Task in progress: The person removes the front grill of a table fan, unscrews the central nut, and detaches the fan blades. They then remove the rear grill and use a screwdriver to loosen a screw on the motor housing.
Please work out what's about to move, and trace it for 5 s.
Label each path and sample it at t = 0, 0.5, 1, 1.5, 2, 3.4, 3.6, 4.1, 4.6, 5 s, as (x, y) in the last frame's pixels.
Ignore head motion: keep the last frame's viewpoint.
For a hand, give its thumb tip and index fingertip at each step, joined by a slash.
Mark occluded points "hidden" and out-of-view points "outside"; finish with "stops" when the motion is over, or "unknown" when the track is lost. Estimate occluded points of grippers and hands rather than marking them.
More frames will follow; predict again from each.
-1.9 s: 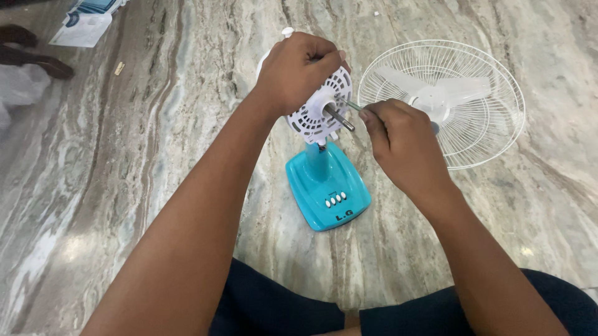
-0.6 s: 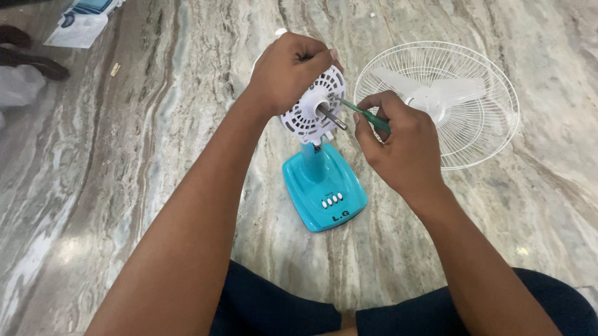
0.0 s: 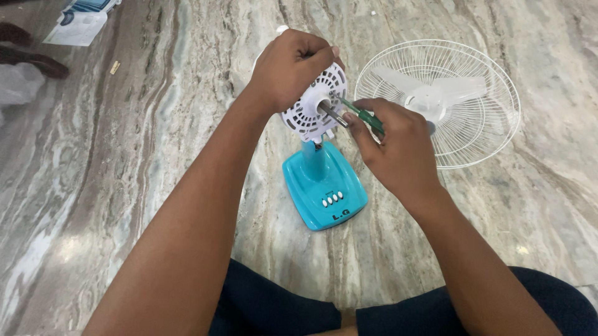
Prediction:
green-handled screwdriver: (362, 113) (355, 110) (359, 115) (353, 109) (357, 116) (351, 110) (351, 107) stops

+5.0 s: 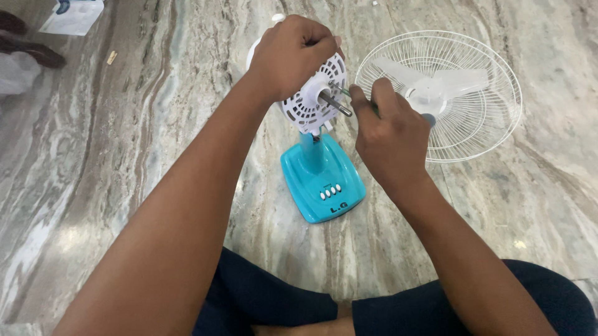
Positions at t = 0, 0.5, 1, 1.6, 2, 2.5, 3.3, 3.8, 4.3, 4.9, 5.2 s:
green-handled screwdriver: (349, 94) (343, 95) (364, 99) (359, 99) (349, 92) (353, 96) (348, 92) (350, 94) (348, 93) (347, 91) (353, 96)
left hand: (332, 46)/(332, 53) (351, 34)/(331, 60) (346, 50)/(317, 48) (348, 48)/(321, 48) (349, 49)/(324, 55) stops

